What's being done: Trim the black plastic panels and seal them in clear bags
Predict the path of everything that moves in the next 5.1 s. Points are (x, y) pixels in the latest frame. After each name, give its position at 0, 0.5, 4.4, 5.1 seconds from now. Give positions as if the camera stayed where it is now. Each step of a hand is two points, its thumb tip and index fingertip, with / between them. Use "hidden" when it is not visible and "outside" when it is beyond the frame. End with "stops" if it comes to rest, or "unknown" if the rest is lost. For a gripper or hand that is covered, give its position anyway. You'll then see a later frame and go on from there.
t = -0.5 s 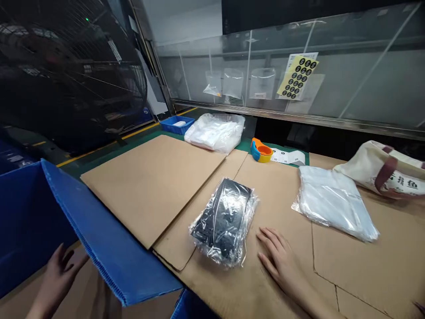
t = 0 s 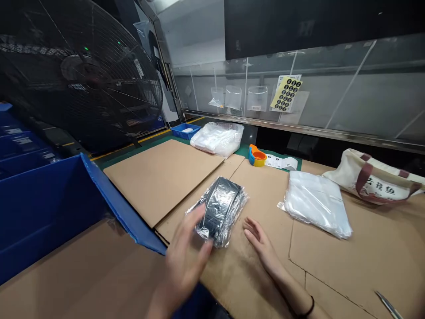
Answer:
bundle of bagged black panels: (218, 211) (227, 216) (43, 313) (98, 228)
left hand: (200, 233)/(198, 209) (229, 200)/(227, 205) outside (74, 229)/(90, 222)
right hand: (247, 229)/(246, 219) (234, 209)/(233, 207) (84, 258)/(86, 241) (191, 247)/(187, 229)

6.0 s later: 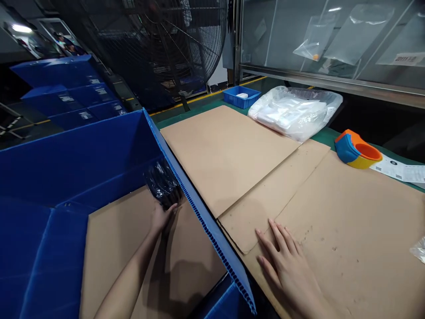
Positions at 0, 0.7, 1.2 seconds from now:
left hand: (175, 202)/(156, 195) (171, 195)/(147, 183) (172, 192)/(158, 180)

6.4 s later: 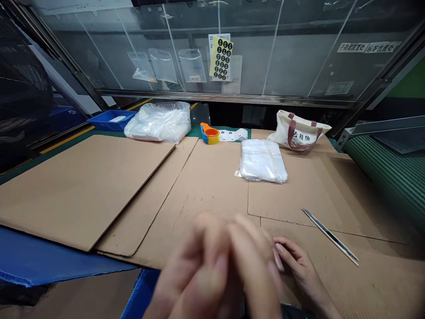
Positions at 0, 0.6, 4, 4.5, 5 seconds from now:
black perforated plastic panel: hidden outside (288, 178) (264, 187) (269, 189)
left hand: (197, 257)/(209, 278) (270, 223)/(278, 247) (274, 291)/(274, 244) (240, 190)/(244, 187) (234, 188)/(241, 188)
right hand: (277, 245)/(267, 243) (279, 238)/(270, 236) (302, 212)/(297, 191) (301, 183)/(295, 175) (299, 192)/(289, 192)

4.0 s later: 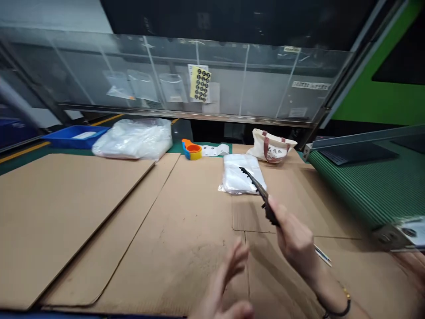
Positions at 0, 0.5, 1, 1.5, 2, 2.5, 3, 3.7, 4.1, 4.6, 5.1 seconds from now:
black perforated plastic panel: (260, 194) (243, 203) (248, 204) (250, 204) (251, 201) (240, 204) (249, 197) (251, 196) (291, 176) (289, 184) (292, 185)
left hand: (258, 311)/(256, 259) (223, 207)/(227, 202) (216, 206)/(224, 204) (214, 201)/(228, 205) (216, 197)/(224, 197) (204, 197)/(210, 190) (216, 204)/(213, 188) (218, 204)/(213, 189) (228, 193)/(232, 185) (238, 186)/(238, 187) (241, 184)/(238, 181)
right hand: (278, 222)/(270, 204) (277, 195)/(272, 187) (276, 203)/(268, 203) (278, 207)/(268, 208) (279, 205)/(269, 206) (257, 220)/(250, 213) (267, 212)/(280, 196) (279, 214)/(267, 206) (293, 195)/(294, 195) (292, 194)/(290, 193) (295, 193)/(291, 192)

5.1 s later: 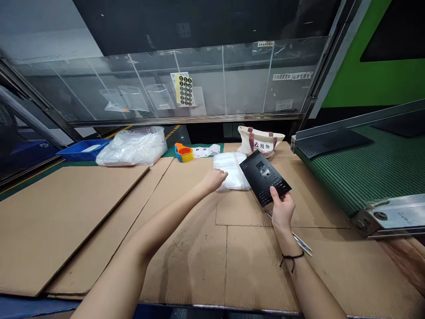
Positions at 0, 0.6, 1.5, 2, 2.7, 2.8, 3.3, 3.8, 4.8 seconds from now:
black perforated plastic panel: (264, 178) (252, 186) (247, 189) (239, 223) (248, 225) (237, 227) (232, 219) (221, 217) (154, 212)
clear plastic bag: (230, 170) (227, 171) (225, 173) (223, 175) (211, 181) (220, 187) (222, 198) (218, 215) (153, 215)
right hand: (272, 186)/(272, 185) (262, 194)/(261, 192) (254, 197)/(255, 201) (263, 203)/(257, 202) (263, 233)/(262, 226) (250, 240)/(252, 232) (240, 242)/(244, 229) (228, 241)/(232, 229) (177, 275)/(162, 278)

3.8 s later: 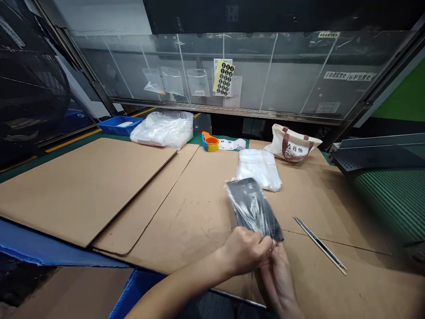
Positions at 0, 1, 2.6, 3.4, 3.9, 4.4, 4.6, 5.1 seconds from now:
black perforated plastic panel: (255, 213) (187, 194) stops
clear plastic bag: (254, 210) (186, 196) stops
black perforated plastic panel: (375, 159) (375, 159) (326, 169) (239, 263) (239, 274) stops
silver utility knife: (320, 244) (320, 244) (320, 244) (319, 241) (264, 226) (263, 229) (265, 224) (261, 234)
left hand: (270, 240)/(263, 247) (175, 203)/(176, 202) (236, 243)/(243, 238) (240, 229)/(249, 230) (241, 231)/(250, 235) (242, 231)/(252, 237) (241, 231)/(250, 235) (241, 233)/(246, 247)
right hand: (265, 238)/(265, 227) (221, 259)/(207, 259) (328, 191)/(324, 191) (308, 233)/(316, 240) (274, 230)/(259, 219) (274, 234)/(259, 222) (274, 230)/(261, 217) (275, 237)/(259, 224)

